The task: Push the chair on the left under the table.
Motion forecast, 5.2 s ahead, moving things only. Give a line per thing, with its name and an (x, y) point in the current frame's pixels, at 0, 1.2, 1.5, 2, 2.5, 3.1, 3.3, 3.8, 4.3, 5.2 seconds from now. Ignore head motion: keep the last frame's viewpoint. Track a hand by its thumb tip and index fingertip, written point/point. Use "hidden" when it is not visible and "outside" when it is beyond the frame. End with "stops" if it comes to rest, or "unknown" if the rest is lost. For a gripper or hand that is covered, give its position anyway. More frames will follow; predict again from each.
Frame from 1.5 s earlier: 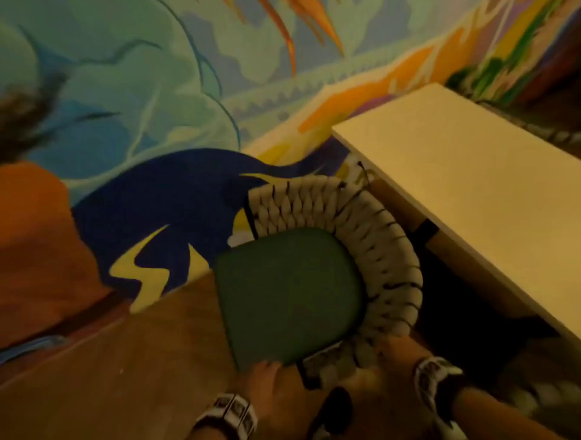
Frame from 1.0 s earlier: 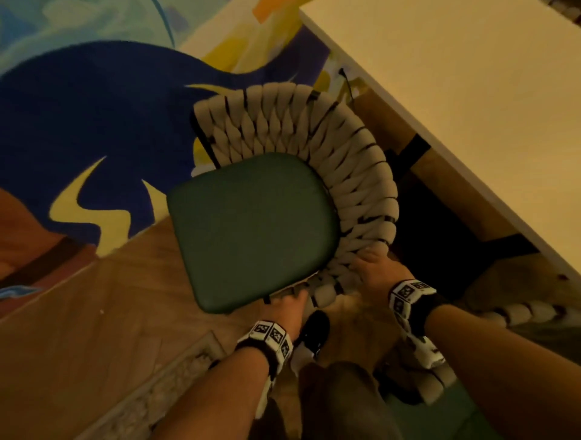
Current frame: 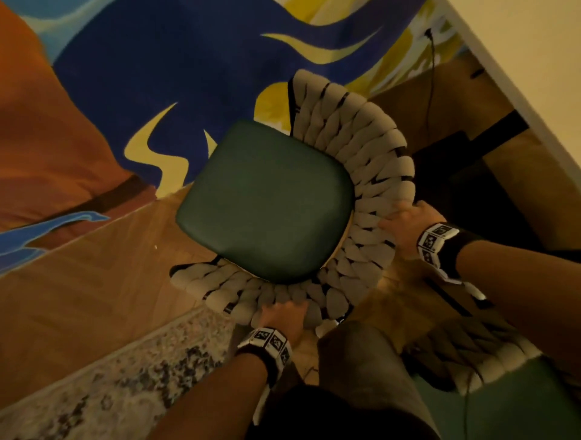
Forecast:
woven chair with green seat: (295, 201) (300, 193) (330, 182) (349, 158) (416, 275) stops
woven chair with green seat: (499, 390) (499, 390) (499, 390) (499, 390) (499, 390) outside outside outside outside outside
left hand: (297, 322)/(303, 307) (202, 176)/(219, 179) (240, 150)/(251, 151) (259, 134)/(277, 129) (276, 137)/(288, 134) (415, 282)/(414, 285) (494, 353)/(493, 356) outside outside (516, 414)/(520, 420)
right hand: (395, 249)/(381, 228) (261, 278)/(282, 269) (276, 251)/(297, 248) (296, 227)/(316, 228) (348, 251)/(359, 249) (449, 383)/(469, 390) (430, 417)/(450, 420) outside outside outside

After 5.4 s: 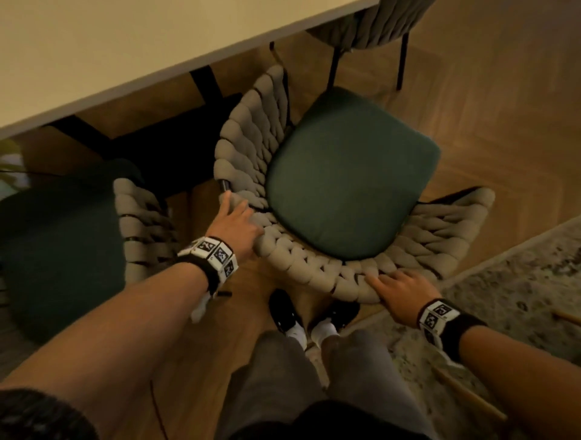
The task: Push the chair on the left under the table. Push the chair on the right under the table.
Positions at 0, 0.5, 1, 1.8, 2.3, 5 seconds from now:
woven chair with green seat: (340, 191) (333, 207) (350, 231) (307, 240) (302, 234) (373, 70)
left hand: (255, 247)/(262, 232) (241, 272)/(246, 247) (290, 325)/(266, 297) (231, 315)/(211, 325) (232, 327)/(204, 318) unknown
right hand: (381, 298)/(364, 273) (383, 302)/(372, 273) (422, 314)/(405, 292) (404, 225)/(421, 220) (411, 242)/(411, 222) unknown

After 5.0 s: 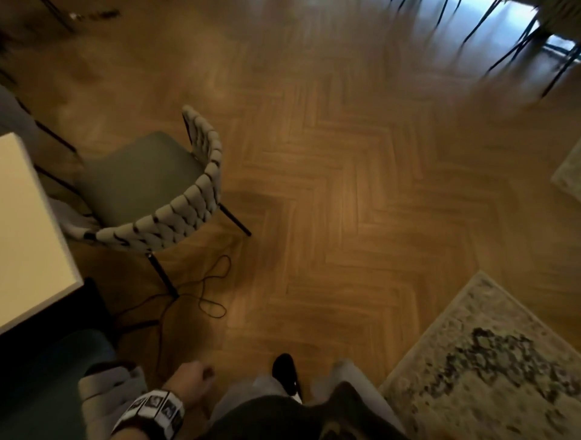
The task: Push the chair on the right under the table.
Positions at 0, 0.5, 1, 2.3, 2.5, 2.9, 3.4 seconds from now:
woven chair with olive seat: (145, 191) (145, 191) (145, 191) (178, 160) (180, 160) (176, 174) (162, 192)

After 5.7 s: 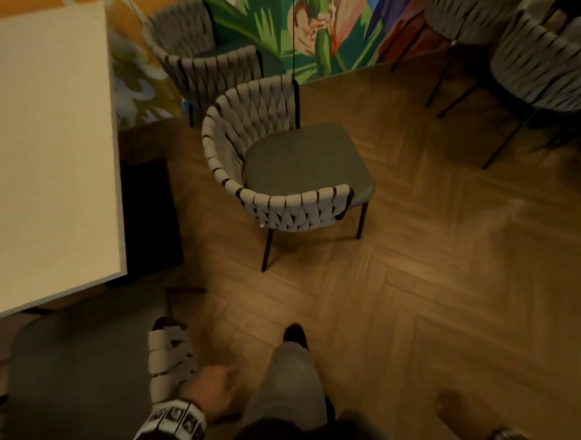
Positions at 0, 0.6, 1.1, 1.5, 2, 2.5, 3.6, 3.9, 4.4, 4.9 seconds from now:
woven chair with olive seat: (286, 163) (287, 152) (299, 151) (332, 137) (328, 136) (329, 131) (285, 138) (266, 142) (236, 132) (235, 128)

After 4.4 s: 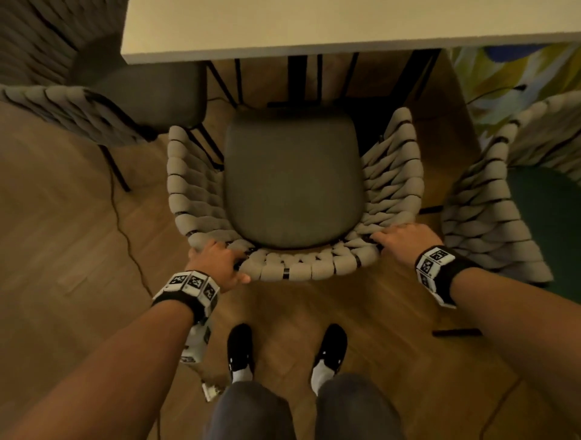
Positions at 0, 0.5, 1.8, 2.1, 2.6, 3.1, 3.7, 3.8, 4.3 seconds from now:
woven chair with olive seat: (295, 195) (296, 195) (327, 181) stops
woven chair with green seat: (531, 213) (531, 213) outside outside outside outside outside outside outside
left hand: (251, 274)/(247, 255) (253, 274)/(248, 254) (418, 242)/(420, 234) (511, 227)/(518, 223) (507, 220)/(518, 225) (494, 364)/(498, 346) (464, 327)/(480, 311) (472, 337)/(482, 318) (507, 302)/(513, 292)
right hand: (380, 244)/(371, 231) (382, 248)/(371, 234) (524, 278)/(533, 271) (565, 360)/(560, 345) (498, 346)/(509, 332) outside outside outside outside

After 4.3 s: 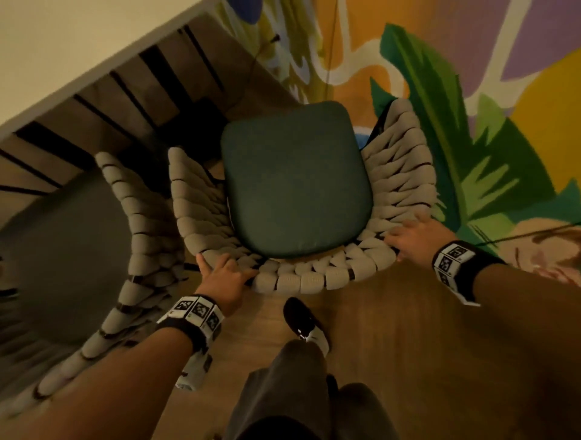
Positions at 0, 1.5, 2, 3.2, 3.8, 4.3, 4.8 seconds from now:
woven chair with green seat: (300, 198) (275, 130) (273, 133) (270, 126) (252, 110) stops
left hand: (243, 284)/(258, 265) (262, 196)/(265, 185) (248, 184)/(217, 199) (269, 166)/(266, 178) (240, 132)/(238, 143) (222, 113)/(224, 126) (221, 121)/(216, 131)
right hand: (395, 257)/(386, 242) (365, 117)/(355, 113) (363, 96)/(378, 89) (343, 100)/(339, 105) (313, 76)/(313, 84) (313, 52)/(316, 65) (319, 54)/(319, 58)

